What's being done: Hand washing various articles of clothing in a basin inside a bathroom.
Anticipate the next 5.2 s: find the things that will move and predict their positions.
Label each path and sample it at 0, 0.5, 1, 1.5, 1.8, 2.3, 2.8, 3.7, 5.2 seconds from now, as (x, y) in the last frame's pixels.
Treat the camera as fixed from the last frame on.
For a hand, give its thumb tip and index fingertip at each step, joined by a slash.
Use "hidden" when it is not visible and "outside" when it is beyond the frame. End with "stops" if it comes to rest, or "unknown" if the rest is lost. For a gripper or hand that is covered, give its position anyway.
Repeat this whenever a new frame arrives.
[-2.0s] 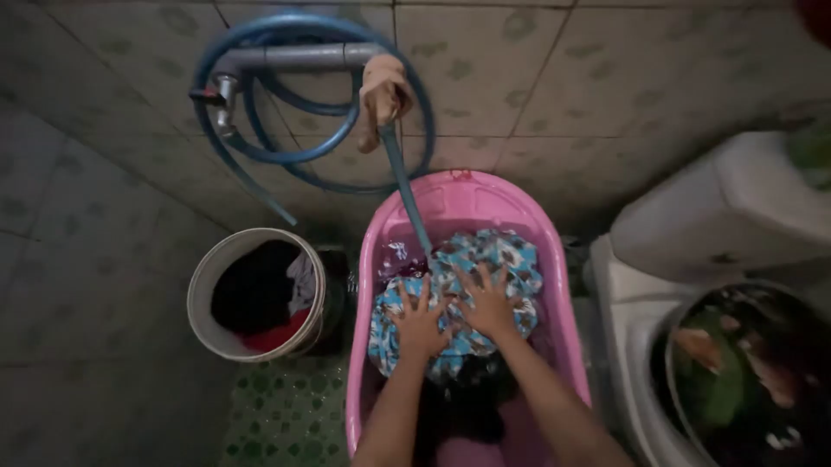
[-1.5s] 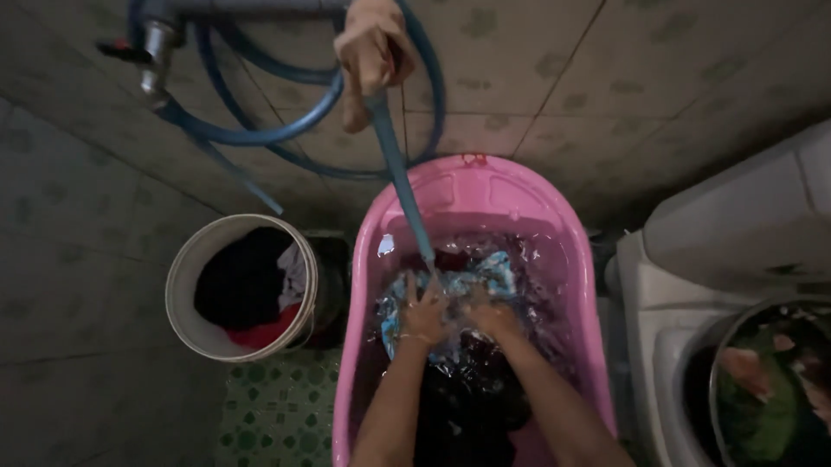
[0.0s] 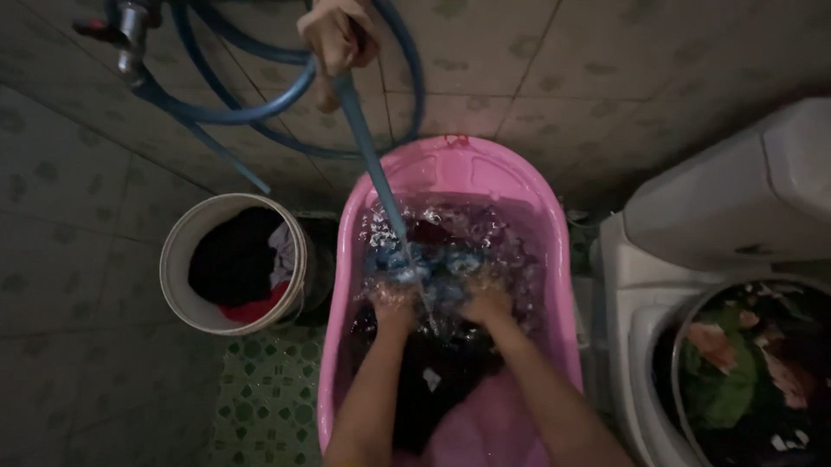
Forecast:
blue floral garment: (435, 275) (433, 255) stops
green and black floral garment: (740, 370) (740, 370) (764, 349) (752, 347) outside (743, 442) (466, 344) (473, 362) (476, 267)
left hand: (413, 311)/(416, 285) (520, 320)/(501, 290) (706, 379)/(757, 359) (722, 382)/(708, 359) (824, 348)/outside (739, 375)/(755, 276) (395, 259)/(385, 267) (427, 294)/(421, 248) (431, 329)/(446, 285)
right hand: (454, 307)/(464, 275) (528, 331)/(524, 308) (721, 380)/(762, 362) (748, 395)/(756, 387) outside (809, 390)/(729, 381) (575, 229)/(581, 194) (540, 300)/(528, 269) (456, 279)/(460, 258)

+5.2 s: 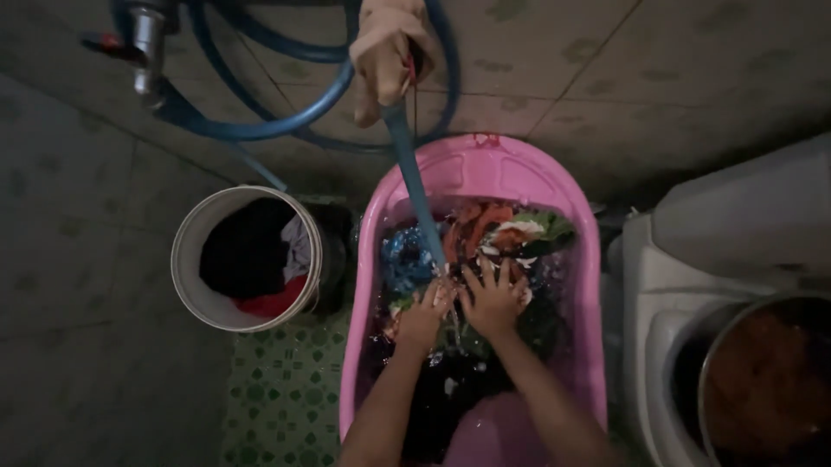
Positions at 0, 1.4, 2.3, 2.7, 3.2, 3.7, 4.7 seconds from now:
green and black floral garment: (483, 279) (451, 325) (436, 315) (448, 321) (407, 283) stops
brown garment: (766, 387) (766, 387) (766, 387) (766, 387) (766, 387) (737, 361) outside
left hand: (433, 338)/(449, 292) (459, 293)/(443, 261) (428, 360)/(425, 332) (497, 326)/(476, 313) (778, 347)/(769, 312) (730, 394)/(730, 337) (826, 356)/(824, 337)
right hand: (461, 289)/(466, 267) (455, 285)/(459, 251) (469, 349)/(457, 320) (521, 347)/(517, 332) (806, 379)/(804, 363) (735, 396)/(787, 377) outside

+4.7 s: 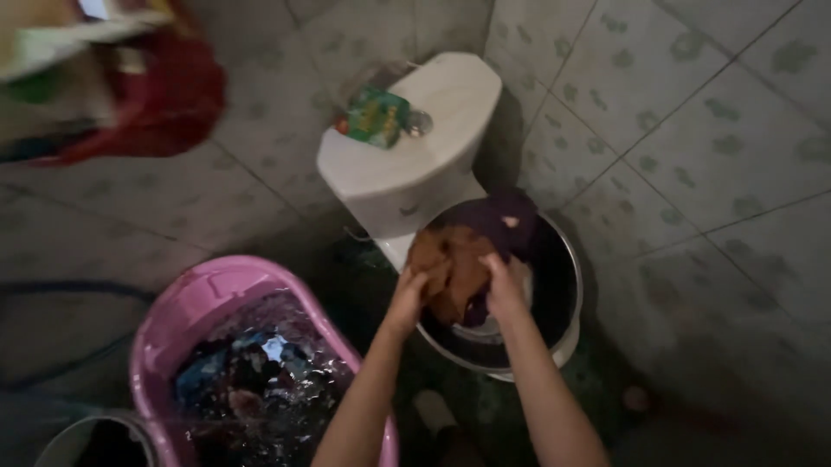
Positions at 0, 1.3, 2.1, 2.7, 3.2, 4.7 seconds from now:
brown garment: (451, 266) outside outside (246, 456) outside outside
dark purple garment with hearts: (504, 231) (152, 450) (221, 376) (262, 357) (243, 362) (265, 390)
left hand: (423, 272)/(426, 256) (166, 452)/(168, 436) (230, 424)/(201, 402) (271, 411)/(252, 391) (277, 442)/(257, 422) (250, 420)/(229, 403)
right hand: (486, 249)/(482, 240) (70, 433)/(45, 420) (243, 416)/(223, 381) (283, 409)/(268, 382) (279, 438)/(262, 419) (261, 414)/(248, 387)

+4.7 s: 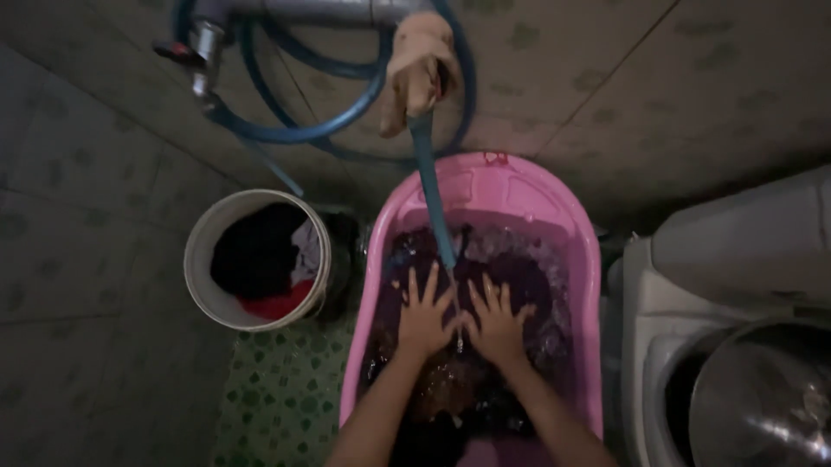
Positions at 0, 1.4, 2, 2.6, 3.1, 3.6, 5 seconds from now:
blue floral garment: hidden (417, 260) (417, 260) (417, 260) (417, 260) (465, 265) (453, 352)
dark purple garment with hearts: (478, 296) (454, 339) (476, 319) (476, 321) (460, 356) (473, 360) hidden
left hand: (466, 315)/(454, 280) (448, 389)/(435, 382) (454, 303)/(445, 287) (465, 305)/(451, 291) (458, 375)/(449, 357) (456, 266)/(431, 228) (471, 362)/(451, 297)
right hand: (464, 314)/(470, 280) (461, 389)/(464, 374) (459, 302)/(472, 270) (470, 306)/(495, 276) (468, 372)/(484, 362) (474, 277)/(528, 242) (468, 330)/(477, 292)

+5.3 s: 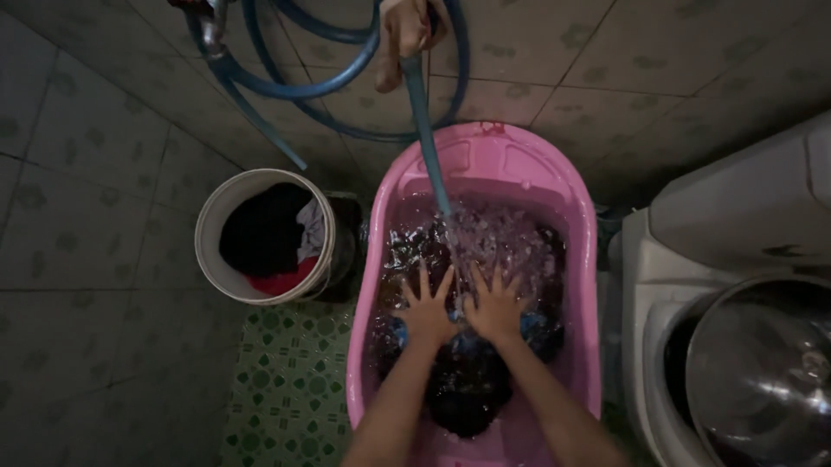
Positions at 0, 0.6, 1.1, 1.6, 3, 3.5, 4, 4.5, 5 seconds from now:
blue floral garment: (457, 330) (489, 346) stops
light purple patterned garment: (496, 244) (489, 259) (539, 270) (573, 306) (455, 330) (475, 289) (457, 360) (473, 289) (461, 293)
left hand: (472, 327)/(452, 267) (467, 323)/(437, 281) (526, 309)/(485, 235) (530, 263)/(528, 224) (464, 220)/(484, 244) (459, 252)/(480, 248) (452, 270)/(474, 276) (462, 290)/(493, 260) (435, 246)/(475, 271)
right hand: (464, 299)/(474, 262) (477, 296)/(487, 283) (566, 257)/(588, 267) (666, 239)/(666, 235) (418, 368)/(414, 357) (515, 245)/(496, 236) (486, 376)/(488, 369) (517, 289)/(526, 243) (519, 275)/(520, 242)

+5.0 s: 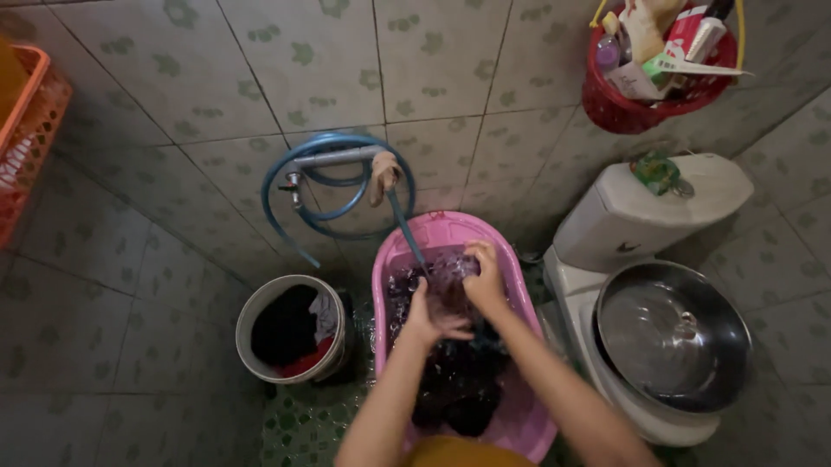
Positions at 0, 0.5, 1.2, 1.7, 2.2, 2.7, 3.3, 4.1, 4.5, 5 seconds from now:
light purple patterned garment: (449, 288) (446, 308) (461, 304) (459, 294) (465, 260) (464, 280) (468, 266) (459, 262) (477, 238) (446, 274)
left hand: (430, 277)/(455, 288) (439, 292)/(453, 286) (442, 271)/(455, 272) (454, 281)/(460, 265) (462, 275)/(457, 251) (363, 206)/(356, 219) (458, 278)/(457, 255) (370, 268)/(364, 257) (478, 273)/(474, 271) (399, 265)/(397, 246)
right hand: (473, 272)/(468, 256) (446, 299)/(448, 286) (483, 282)/(476, 279) (486, 317)/(490, 274) (498, 249)/(492, 229) (512, 252)/(511, 238) (478, 261)/(484, 239) (516, 186)/(504, 195) (506, 197)/(508, 192) (506, 233)/(510, 238)

